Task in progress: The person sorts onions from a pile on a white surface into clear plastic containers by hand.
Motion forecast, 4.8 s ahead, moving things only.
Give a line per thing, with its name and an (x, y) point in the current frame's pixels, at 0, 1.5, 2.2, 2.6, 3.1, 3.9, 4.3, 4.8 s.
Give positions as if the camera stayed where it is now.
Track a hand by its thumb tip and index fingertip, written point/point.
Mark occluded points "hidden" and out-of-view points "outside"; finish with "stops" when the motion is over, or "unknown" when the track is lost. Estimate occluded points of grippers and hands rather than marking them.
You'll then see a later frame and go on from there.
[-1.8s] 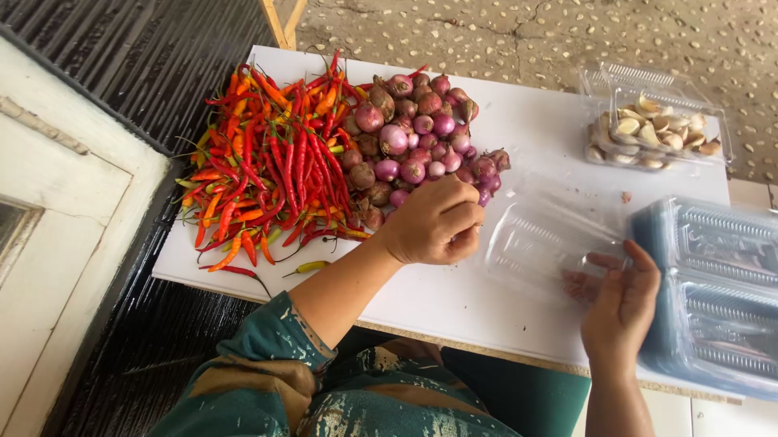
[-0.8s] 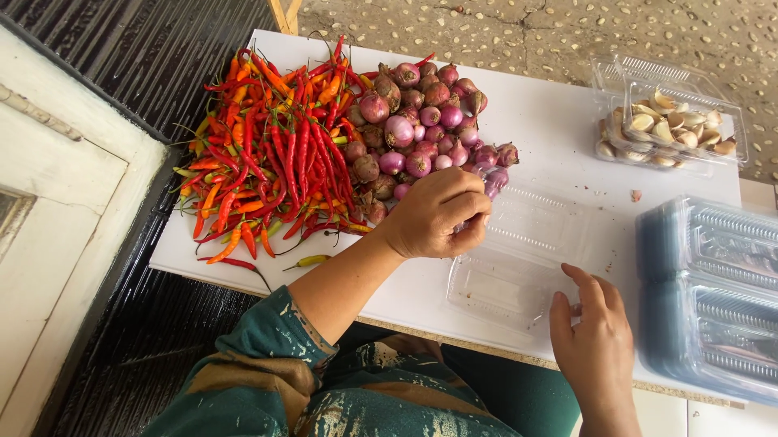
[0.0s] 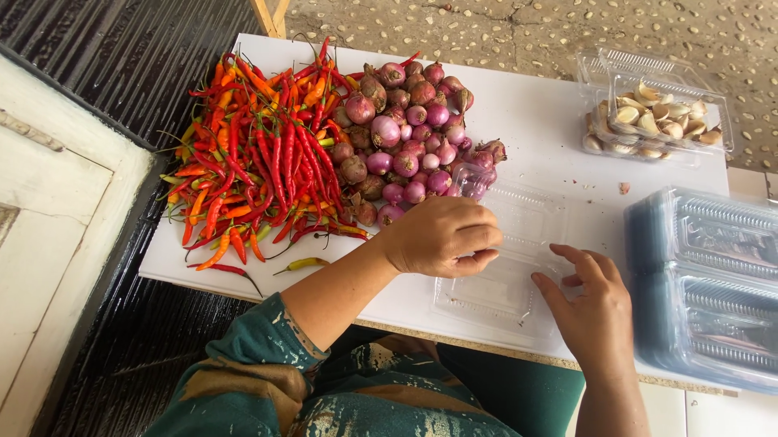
clear plastic clamshell container: (501, 252) (513, 255) (494, 299) stops
purple shallot: hidden hidden hidden hidden hidden (479, 185) (481, 189) (495, 237)
left hand: (497, 247)/(495, 243) (459, 192)/(455, 185) (464, 188)/(460, 180) (494, 256)/(501, 251) (456, 274)/(459, 258) (459, 261)/(453, 242) (453, 256)/(450, 242) (453, 257)/(452, 241)
right hand: (537, 280)/(553, 249) (578, 261)/(586, 235) (490, 245)/(469, 211) (552, 280)/(530, 259) (525, 266)/(510, 238) (494, 204)/(483, 181) (478, 202)/(485, 190) (492, 253)/(485, 235)

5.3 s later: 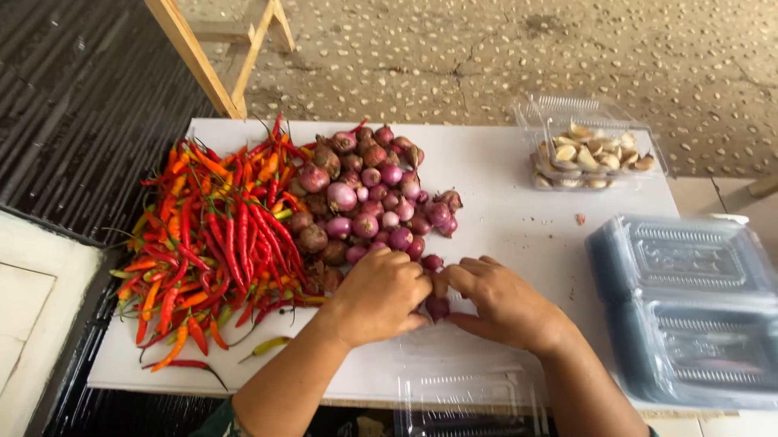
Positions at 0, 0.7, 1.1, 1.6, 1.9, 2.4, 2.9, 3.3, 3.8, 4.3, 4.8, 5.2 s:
purple shallot: hidden (444, 225) (445, 224) (452, 317) (452, 316) (452, 314) (452, 309) (452, 309) (452, 309) (453, 314) stops
pinkish-red shallot: hidden hidden hidden hidden hidden hidden hidden hidden hidden (438, 218) (444, 226) (464, 254)
left hand: (424, 325)/(415, 296) (423, 319)/(419, 297) (443, 329)/(416, 300) (410, 243)/(402, 205) (412, 243)/(407, 218) (414, 246)/(398, 233) (444, 278)/(437, 265) (433, 324)/(429, 304) (442, 329)/(450, 297) (451, 334)/(447, 308) (449, 334)/(451, 307) (448, 318)/(451, 303)
right hand: (447, 319)/(441, 296) (457, 253)/(447, 232) (448, 253)/(447, 242) (422, 275)/(419, 266) (396, 333)/(364, 300) (422, 293)/(424, 279) (447, 287)/(454, 274) (454, 286)/(465, 279) (438, 246)/(428, 205) (443, 239)/(430, 217) (447, 234)/(442, 217) (452, 264)/(456, 240)

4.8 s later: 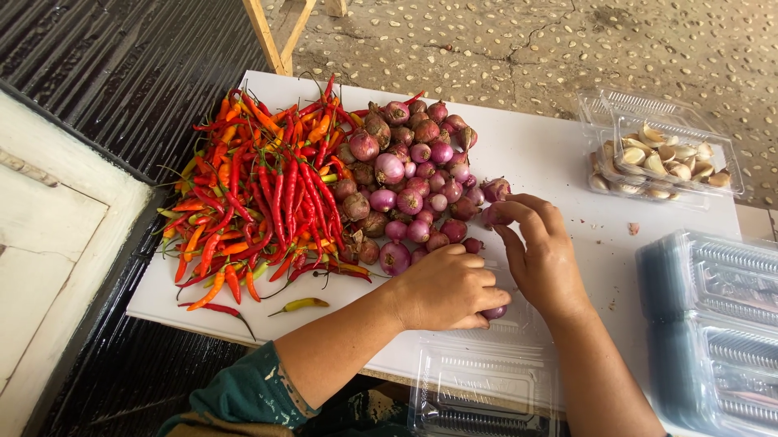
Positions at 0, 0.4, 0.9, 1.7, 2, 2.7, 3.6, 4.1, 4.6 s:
pinkish-red shallot: (498, 215) (514, 246) (516, 274) (503, 287) (504, 287) (503, 289) (496, 287) stops
round reddish-purple shallot: hidden (490, 215) (490, 215) (490, 215) (490, 215) (490, 215) (490, 215) (494, 225) (507, 240)
left hand: (483, 325)/(491, 299) (485, 309)/(492, 294) (474, 323)/(482, 289) (477, 312)/(484, 287) (475, 322)/(470, 290) (466, 309)/(477, 288) (492, 305)/(477, 286) (484, 319)/(480, 289) (483, 316)/(479, 291)
right hand: (499, 224)/(498, 206) (502, 254)/(512, 231) (515, 295)/(516, 281) (515, 307)/(512, 295) (506, 315)/(502, 284) (493, 309)/(496, 291) (506, 236)/(490, 214) (482, 233)/(487, 224) (503, 248)/(516, 220)

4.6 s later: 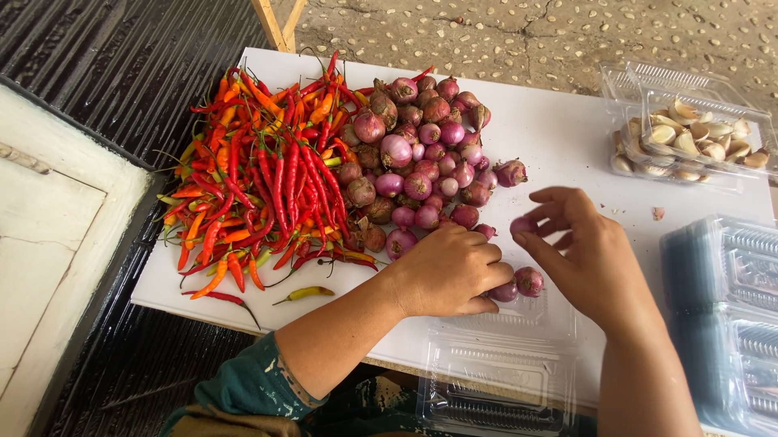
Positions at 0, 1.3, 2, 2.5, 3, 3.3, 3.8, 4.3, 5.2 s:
purple shallot: (503, 289) (474, 294) (475, 291) (476, 291) (476, 290) (473, 291) stops
round reddish-purple shallot: (523, 227) (524, 282) stops
large dark red shallot: (511, 172) (511, 172) (511, 172) (511, 172) (513, 181) (525, 212) (554, 314) (547, 313) (544, 314)
left hand: (495, 306)/(491, 281) (477, 278)/(464, 267) (478, 315)/(475, 275) (495, 321)/(484, 274) (494, 311)/(481, 271) (483, 319)/(477, 273) (478, 316)/(474, 275) (479, 313)/(474, 273) (458, 199)/(447, 206)
right hand: (518, 236)/(533, 205) (520, 281)/(508, 269) (516, 303)/(518, 276) (515, 215)/(518, 169) (510, 202)/(516, 163) (522, 231)/(517, 194) (537, 334)/(556, 317) (544, 323)/(554, 313) (505, 236)/(495, 231)

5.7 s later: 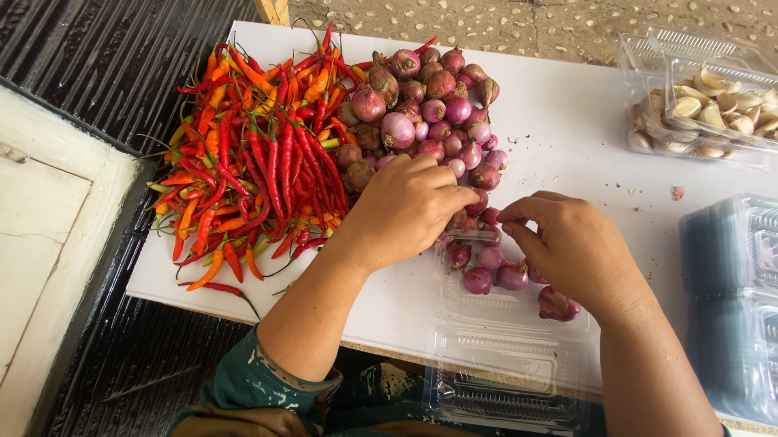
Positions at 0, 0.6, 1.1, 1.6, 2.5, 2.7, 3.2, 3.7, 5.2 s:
small brownish shallot: hidden hidden (518, 271) (524, 305) (520, 303) stops
reddish-brown shallot: (485, 177) (485, 177) (485, 177) (485, 177) (485, 177) (485, 177) (485, 177) (488, 184) (515, 279)
left hand: (462, 200)/(476, 199) (456, 215)/(456, 225) (523, 291)/(541, 252) (494, 294)/(492, 269) (511, 274)/(493, 259) (470, 209)/(474, 204) (465, 215)/(469, 206) (472, 217)/(468, 207) (482, 273)/(475, 244)
right hand: (509, 225)/(501, 219) (512, 230)/(500, 222) (510, 289)/(522, 275) (526, 316)/(513, 311) (522, 293)/(530, 307) (521, 236)/(515, 224) (507, 193)/(494, 164) (503, 200)/(506, 180) (531, 293)/(512, 271)

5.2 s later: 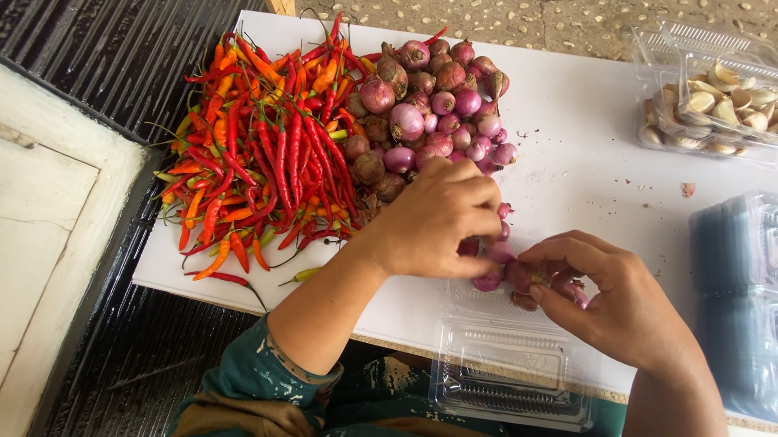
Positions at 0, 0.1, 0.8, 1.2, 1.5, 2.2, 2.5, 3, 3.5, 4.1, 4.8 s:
purple shallot: (500, 251) (499, 252) (495, 259) (494, 263) stops
purple shallot: (486, 278) (486, 278) (477, 274) (472, 277) stops
reddish-brown shallot: (525, 274) (526, 276) (498, 295) stops
left hand: (492, 268)/(485, 239) (489, 291)/(487, 249) (469, 283)/(482, 253) (476, 291)/(480, 262) (479, 291)/(469, 260) (478, 289)/(465, 261) (478, 291)/(471, 268) (444, 260)/(444, 244) (441, 270)/(442, 270) (468, 252)/(458, 241) (473, 271)/(472, 273)
right hand: (542, 289)/(522, 266) (544, 289)/(527, 265) (504, 308)/(491, 299) (507, 307)/(490, 296) (513, 309)/(508, 309) (503, 303)/(495, 286) (499, 300)/(492, 295) (603, 288)/(597, 270) (586, 304)/(594, 276) (575, 302)/(571, 262) (547, 272)/(548, 256)

